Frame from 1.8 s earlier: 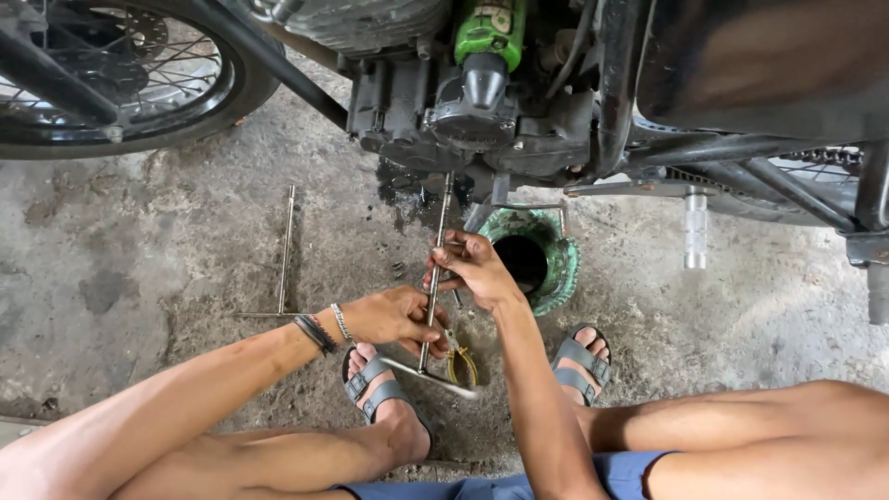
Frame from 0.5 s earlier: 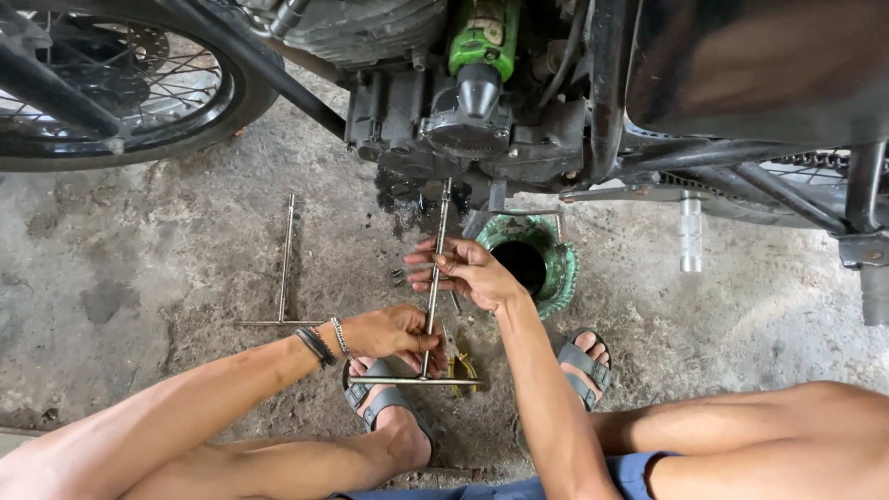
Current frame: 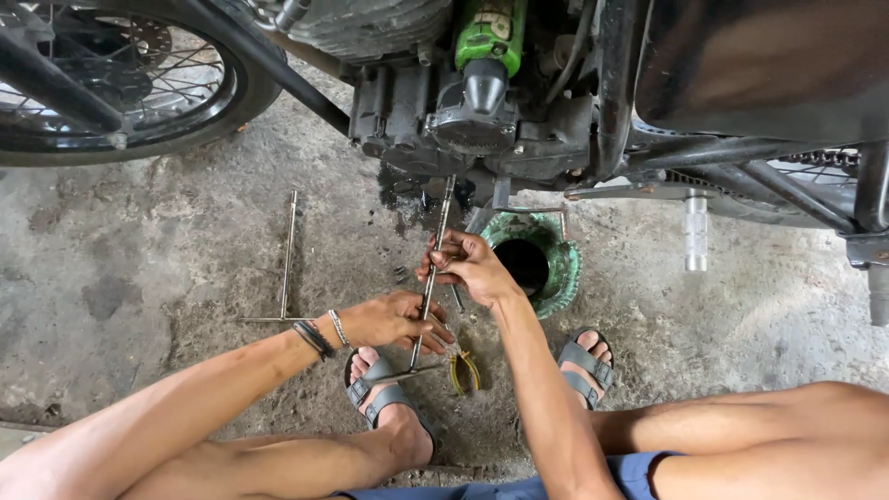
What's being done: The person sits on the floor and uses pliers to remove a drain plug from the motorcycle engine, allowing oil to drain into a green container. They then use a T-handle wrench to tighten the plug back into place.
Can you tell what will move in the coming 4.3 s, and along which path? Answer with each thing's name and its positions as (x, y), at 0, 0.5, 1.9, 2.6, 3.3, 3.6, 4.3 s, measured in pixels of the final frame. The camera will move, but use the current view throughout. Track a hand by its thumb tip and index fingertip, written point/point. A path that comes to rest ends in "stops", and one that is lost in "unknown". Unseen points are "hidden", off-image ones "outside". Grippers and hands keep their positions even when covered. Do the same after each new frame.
steel T-handle socket wrench: (431, 282) (431, 281) (437, 284) (437, 279) (385, 292) (355, 302) (350, 338)
left hand: (438, 326)/(447, 322) (432, 320)/(435, 300) (438, 333)/(436, 303) (441, 325)/(438, 297) (347, 336)/(359, 331) (318, 324)/(330, 323) (332, 352)/(326, 345)
right hand: (427, 256)/(428, 246) (429, 255)/(435, 245) (431, 256)/(436, 242) (436, 256)/(435, 232) (463, 211)/(457, 207) (459, 201)/(453, 191) (458, 178)/(451, 176)

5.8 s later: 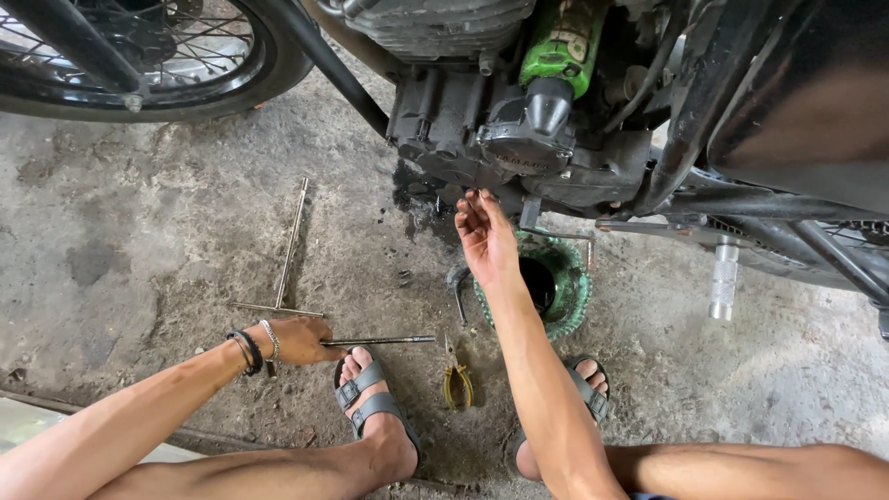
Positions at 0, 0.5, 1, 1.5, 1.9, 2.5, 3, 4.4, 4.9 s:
steel T-handle socket wrench: (350, 342) (352, 342) (351, 341) (346, 342) (352, 341) (358, 346) (359, 347) (342, 293) (372, 292)
left hand: (323, 354)/(328, 351) (317, 351)/(328, 350) (325, 356)/(327, 352) (337, 351)/(317, 354) (349, 349)/(325, 348) (332, 358)/(338, 351) (335, 359)/(341, 353) (297, 324)/(308, 313) (350, 321)/(346, 302)
right hand: (484, 196)/(482, 192) (485, 206)/(481, 198) (476, 218)/(472, 209) (430, 257)/(431, 254) (426, 282)/(432, 288) (413, 283)/(416, 273) (400, 275)/(402, 274) (462, 221)/(451, 223) (472, 229)/(425, 229)

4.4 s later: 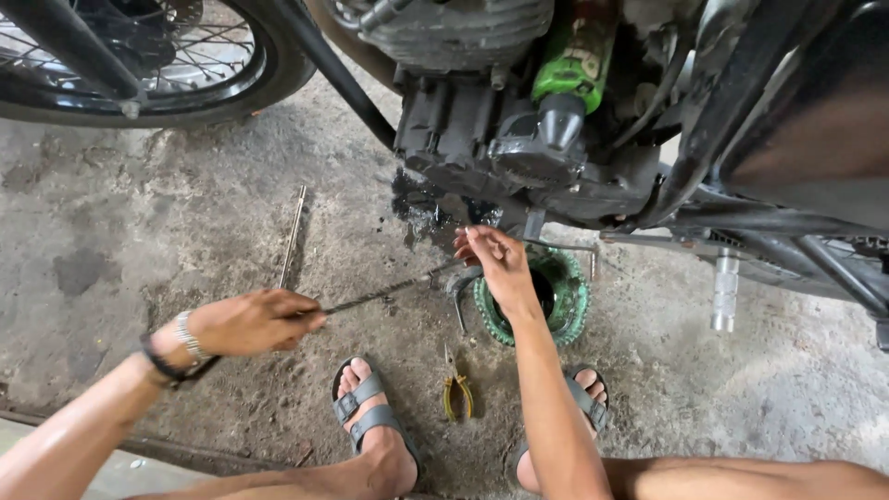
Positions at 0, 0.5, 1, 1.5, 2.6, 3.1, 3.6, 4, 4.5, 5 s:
steel T-handle socket wrench: (347, 304) (384, 306) (376, 317) (390, 299) (383, 304) (375, 309) (378, 309) (375, 308) (367, 304) (376, 307)
left hand: (301, 337)/(312, 325) (363, 336)/(358, 316) (346, 345)/(336, 337) (381, 370)/(391, 351) (375, 348)/(365, 374) (371, 337)/(370, 364) (373, 360)/(375, 369) (374, 355)/(380, 364) (366, 346)/(369, 359) (371, 354)/(379, 367)
right hand: (472, 233)/(460, 235) (484, 242)/(436, 241) (443, 311)/(424, 286) (397, 236)/(383, 234) (405, 224)/(395, 226) (392, 263)/(374, 241) (394, 261)/(385, 255) (393, 261)/(388, 249) (385, 262)/(380, 251) (383, 263)/(373, 254)

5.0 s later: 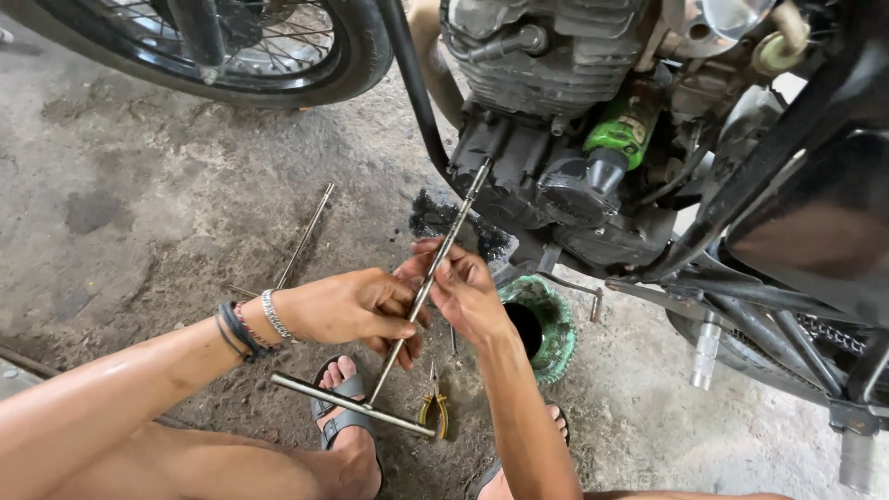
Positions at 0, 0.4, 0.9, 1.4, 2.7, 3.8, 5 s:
steel T-handle socket wrench: (422, 294) (416, 294) (413, 290) (420, 288) (414, 295) (407, 284) (414, 298)
left hand: (417, 332)/(420, 346) (414, 338)/(406, 350) (411, 330)/(398, 351) (421, 324)/(413, 350) (411, 330)/(384, 334) (390, 323)/(381, 329) (409, 342)/(395, 346)
right hand: (432, 259)/(422, 250) (434, 262)/(423, 252) (427, 267)/(417, 251) (427, 269)/(421, 252) (421, 275)/(421, 260) (417, 267)/(418, 252) (430, 260)/(421, 257)

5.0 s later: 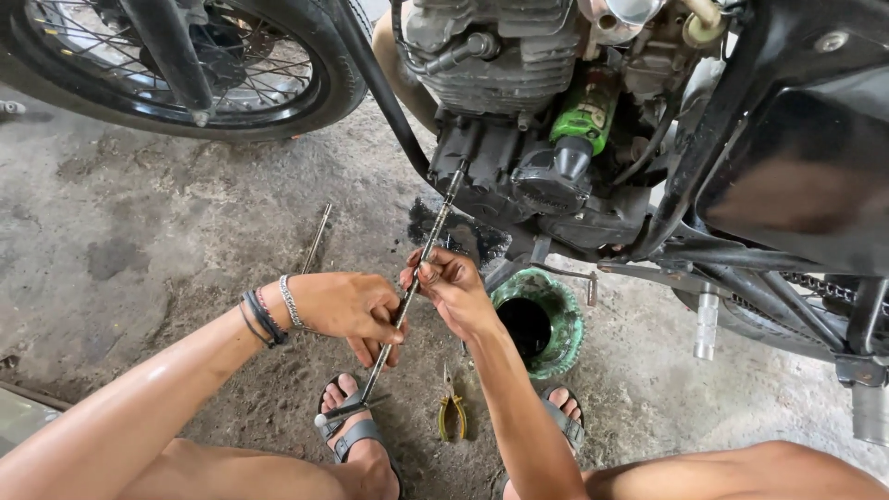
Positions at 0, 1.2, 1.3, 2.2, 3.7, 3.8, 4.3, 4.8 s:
left hand: (403, 341)/(391, 347) (403, 339)/(400, 346) (408, 341)/(402, 349) (412, 315)/(403, 334) (408, 294)/(402, 324) (407, 296)/(401, 323) (403, 315)/(397, 329) (406, 318)/(399, 327)
right hand: (418, 263)/(410, 262) (410, 269)/(405, 258) (412, 271)/(407, 262) (412, 267)/(408, 248) (409, 264)/(407, 244) (410, 262)/(410, 245) stops

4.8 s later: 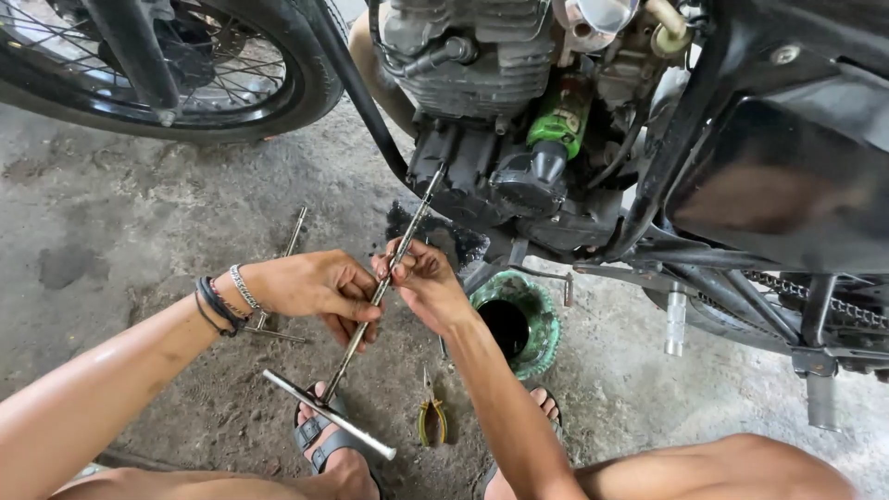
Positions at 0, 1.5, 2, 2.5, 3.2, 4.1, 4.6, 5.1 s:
left hand: (383, 319)/(377, 328) (392, 308)/(391, 319) (390, 309)/(395, 316) (387, 301)/(385, 313) (391, 311)/(385, 322) stops
right hand: (393, 267)/(389, 250) (399, 259)/(394, 249) (404, 254)/(394, 241) (409, 248)/(412, 245) (399, 258)/(391, 251) (394, 268)/(387, 255) (395, 267)/(393, 251) (398, 262)/(396, 248)

